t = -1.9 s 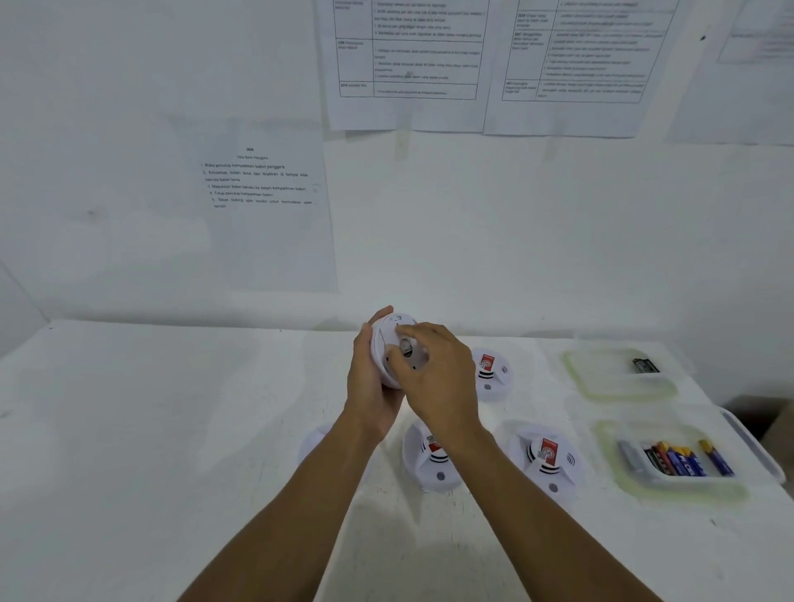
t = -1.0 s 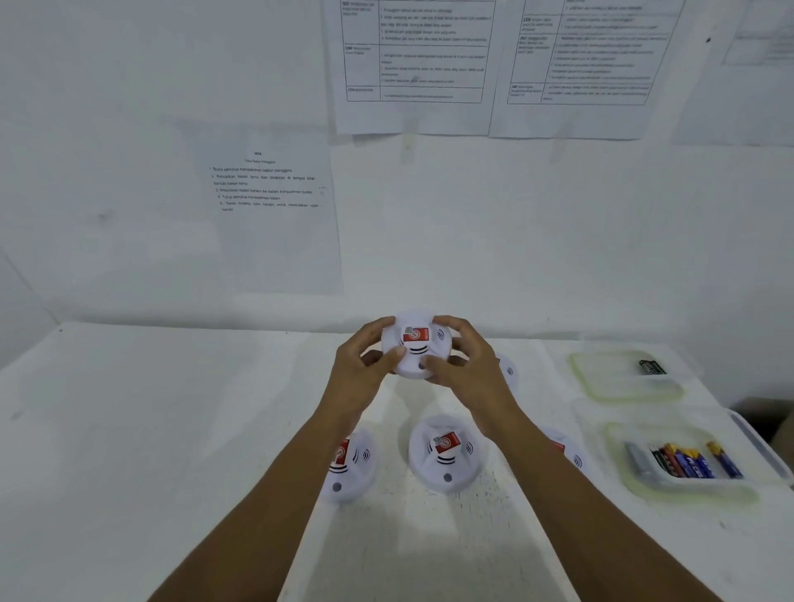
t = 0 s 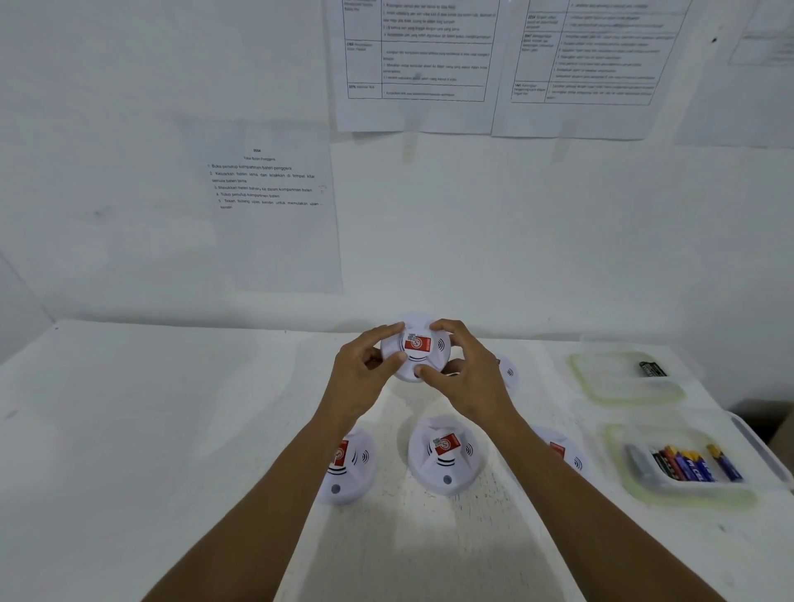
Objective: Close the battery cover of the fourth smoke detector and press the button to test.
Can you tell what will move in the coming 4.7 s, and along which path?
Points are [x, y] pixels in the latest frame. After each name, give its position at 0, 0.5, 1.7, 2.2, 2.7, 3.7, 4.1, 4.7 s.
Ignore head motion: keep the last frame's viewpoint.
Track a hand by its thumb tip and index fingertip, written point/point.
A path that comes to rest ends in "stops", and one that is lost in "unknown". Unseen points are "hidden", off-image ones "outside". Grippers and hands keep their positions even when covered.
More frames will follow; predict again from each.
white round smoke detector: [416, 348] [410, 348] [412, 354] [411, 355] [412, 355] [406, 356] [402, 359] [385, 373]
left hand: [404, 353]/[402, 326] [399, 351]/[398, 325] [398, 356]/[401, 331] [399, 357]/[400, 332] [399, 357]/[401, 330] [396, 365]/[395, 332] [392, 370]/[391, 339] [379, 374]/[375, 353]
right hand: [416, 365]/[431, 328] [415, 362]/[427, 330] [426, 360]/[427, 334] [424, 360]/[426, 333] [425, 362]/[427, 335] [416, 370]/[421, 336] [411, 373]/[415, 340] [394, 377]/[395, 353]

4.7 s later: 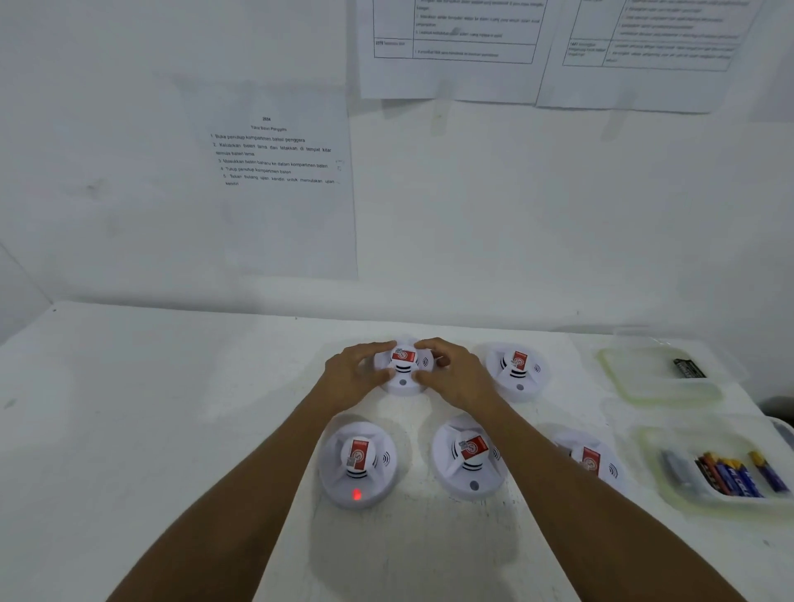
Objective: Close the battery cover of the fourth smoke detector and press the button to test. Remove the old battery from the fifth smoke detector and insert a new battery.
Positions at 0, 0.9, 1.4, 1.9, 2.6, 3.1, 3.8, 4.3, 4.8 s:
white round smoke detector: [517, 370] [523, 374] [534, 349] [521, 349] [476, 349] [500, 357] [481, 369] [462, 372] [579, 389]
white detector battery cover: hidden hidden [551, 350] [534, 349] [536, 380] [564, 389] stops
blue and yellow battery: hidden hidden hidden hidden [478, 358] [503, 365] [488, 381] [470, 384] [662, 412]
blue and yellow battery: hidden hidden hidden hidden [476, 368] [500, 376] [490, 392] [471, 395] [578, 410]
left hand: [398, 370]/[393, 346] [538, 404]/[523, 357] [535, 334]/[535, 308] [499, 319]/[520, 308] [448, 323]/[469, 309] [478, 328]/[493, 312] [458, 341]/[481, 325] [445, 342]/[464, 324] [549, 360]/[570, 342]
right hand: [414, 373]/[415, 347] [553, 377]/[538, 360] [547, 353]/[546, 327] [523, 365]/[531, 333] [556, 362]/[537, 358] [498, 372]/[508, 340] [472, 388]/[499, 358] [461, 392]/[480, 367] [665, 399]/[664, 386]

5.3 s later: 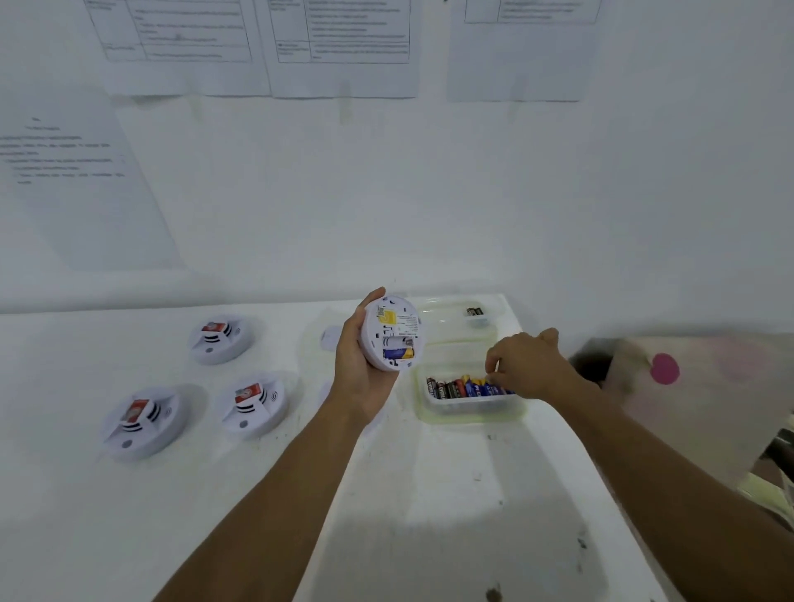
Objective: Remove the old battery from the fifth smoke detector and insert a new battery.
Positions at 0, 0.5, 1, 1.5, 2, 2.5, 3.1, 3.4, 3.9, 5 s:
white round smoke detector: [392, 333] [400, 320] [400, 315] [405, 323] [404, 317] [384, 304] [377, 304] [382, 300] [379, 293] [369, 298]
blue and yellow battery: [398, 354] [408, 341] [408, 335] [484, 357] [486, 388] stops
black battery: [471, 312] [471, 312] [471, 312] [471, 312] [471, 312] [462, 311] [450, 311] [422, 295] [387, 312] [377, 318]
left hand: [369, 313]/[386, 297] [376, 301]/[395, 284] [374, 296]/[394, 278] [381, 301]/[402, 286] [383, 295]/[402, 280] [361, 284]/[379, 271] [355, 285]/[374, 272] [360, 281]/[377, 268] [361, 271]/[377, 259] [350, 280]/[368, 267]
right hand: [487, 369]/[493, 374] [430, 345]/[424, 345] [428, 339]/[418, 337] [486, 342]/[487, 341] [489, 318]/[487, 320] [473, 310]/[465, 303] [444, 307]/[442, 301] [423, 284]/[430, 283] [404, 316]/[401, 305] [448, 321]/[445, 313]

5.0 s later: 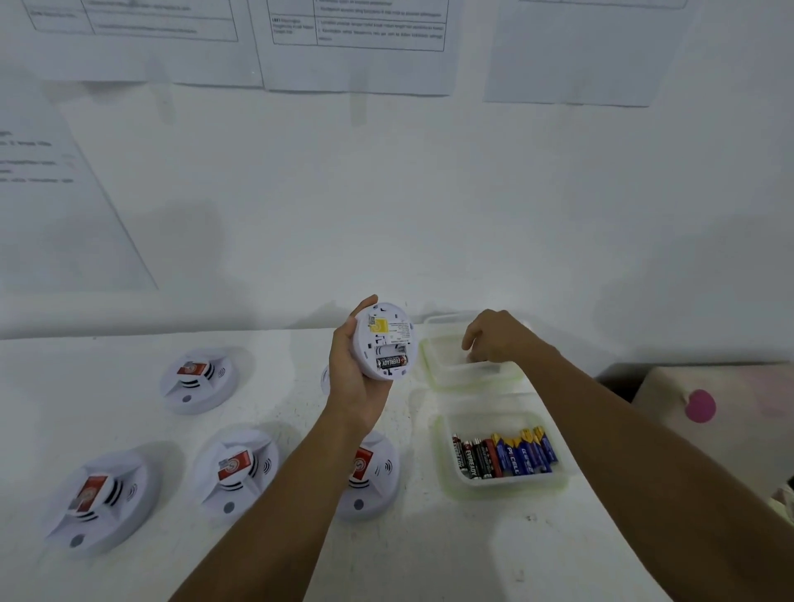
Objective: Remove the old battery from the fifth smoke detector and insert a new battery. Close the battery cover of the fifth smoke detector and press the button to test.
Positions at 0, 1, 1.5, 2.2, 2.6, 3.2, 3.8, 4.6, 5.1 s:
white round smoke detector: [383, 341] [399, 348] [391, 373] [262, 357] [263, 356] [304, 368] [295, 362] [287, 363] [321, 351]
white detector battery cover: [326, 380] [326, 380] [326, 380] [347, 376] [371, 359] [311, 365] [303, 357] [302, 358] hidden
black battery: [391, 362] [407, 372] [398, 407] [266, 381] [265, 381] hidden hidden hidden hidden
black battery: hidden [417, 357] [398, 394] [269, 367] [268, 366] hidden hidden hidden hidden
left hand: [360, 320]/[382, 302] [371, 323]/[394, 303] [365, 345]/[389, 322] [232, 334]/[260, 313] [231, 335]/[259, 317] [282, 341]/[313, 325] [263, 338]/[294, 313] [262, 326]/[291, 309] [296, 340]/[295, 313]
right hand: [471, 360]/[466, 349] [431, 361]/[430, 353] [392, 396]/[410, 374] [337, 409]/[340, 361] [352, 354]/[363, 342] [293, 352]/[307, 320] [272, 365]/[294, 333] [283, 345]/[300, 339] [345, 355]/[365, 314]

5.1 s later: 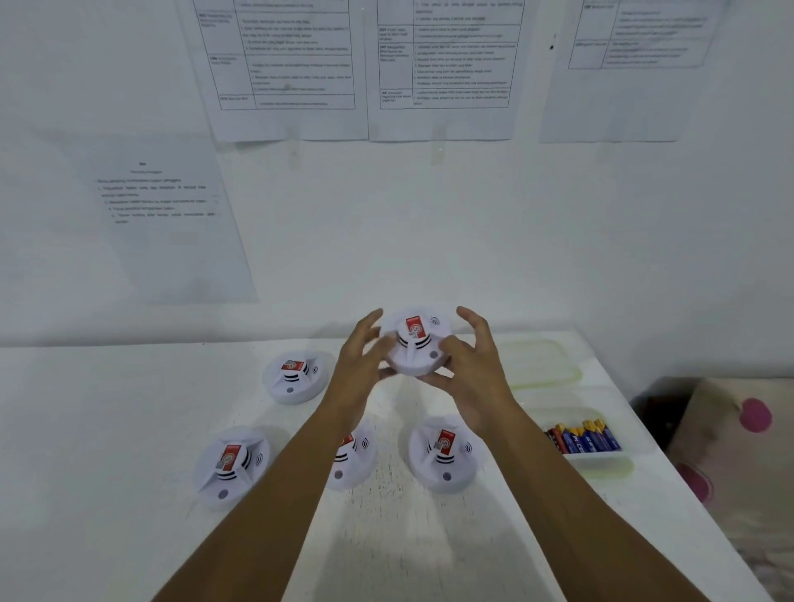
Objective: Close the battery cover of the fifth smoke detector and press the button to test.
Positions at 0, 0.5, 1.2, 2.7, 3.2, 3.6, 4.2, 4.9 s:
white round smoke detector: [416, 340] [423, 352] [422, 351] [418, 356] stops
left hand: [398, 330]/[391, 311] [409, 359]/[406, 330] [410, 356]/[406, 329] [404, 360]/[405, 335] [404, 360]/[405, 335] [403, 360]/[404, 336] [404, 360]/[405, 334] [407, 368]/[400, 337]
right hand: [437, 343]/[450, 311] [426, 373]/[436, 326] [425, 372]/[434, 327] [435, 364]/[432, 337] [434, 364]/[433, 338] [433, 365]/[432, 339] [434, 365]/[432, 339] [427, 370]/[429, 340]

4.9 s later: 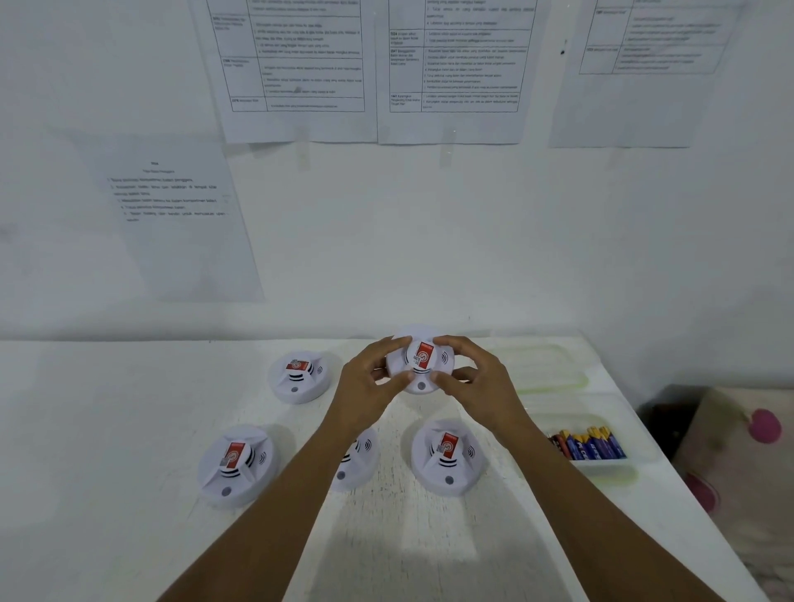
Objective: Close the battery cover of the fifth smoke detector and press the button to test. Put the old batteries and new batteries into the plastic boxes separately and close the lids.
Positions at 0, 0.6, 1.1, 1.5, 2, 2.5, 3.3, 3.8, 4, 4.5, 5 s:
white round smoke detector: [421, 360] [418, 362] [412, 373] stops
clear plastic box of batteries: [581, 443] [581, 443] [581, 443] [581, 443] [581, 443] [594, 447] [583, 444] [607, 468] stops
clear lid with green rim: [578, 456] [578, 456] [578, 456] [578, 456] [578, 456] [578, 456] [667, 462] [779, 391] [696, 402] [630, 394] [612, 447]
left hand: [411, 371]/[405, 339] [408, 373]/[403, 343] [403, 375]/[402, 354] [401, 370]/[400, 350] [532, 426]/[518, 376] [582, 473]/[545, 385] [568, 475]/[524, 381] [595, 493]/[542, 387] [587, 445]/[524, 372] [523, 390]/[521, 361] [535, 444]/[541, 422]
right hand: [432, 373]/[434, 343] [427, 375]/[430, 345] [421, 378]/[420, 359] [420, 373]/[420, 355] [584, 390]/[576, 379] [653, 413]/[642, 399] [700, 426]/[700, 394] [793, 351]/outside [733, 368]/[749, 335] [682, 383]/[687, 360] [667, 440]/[656, 426]

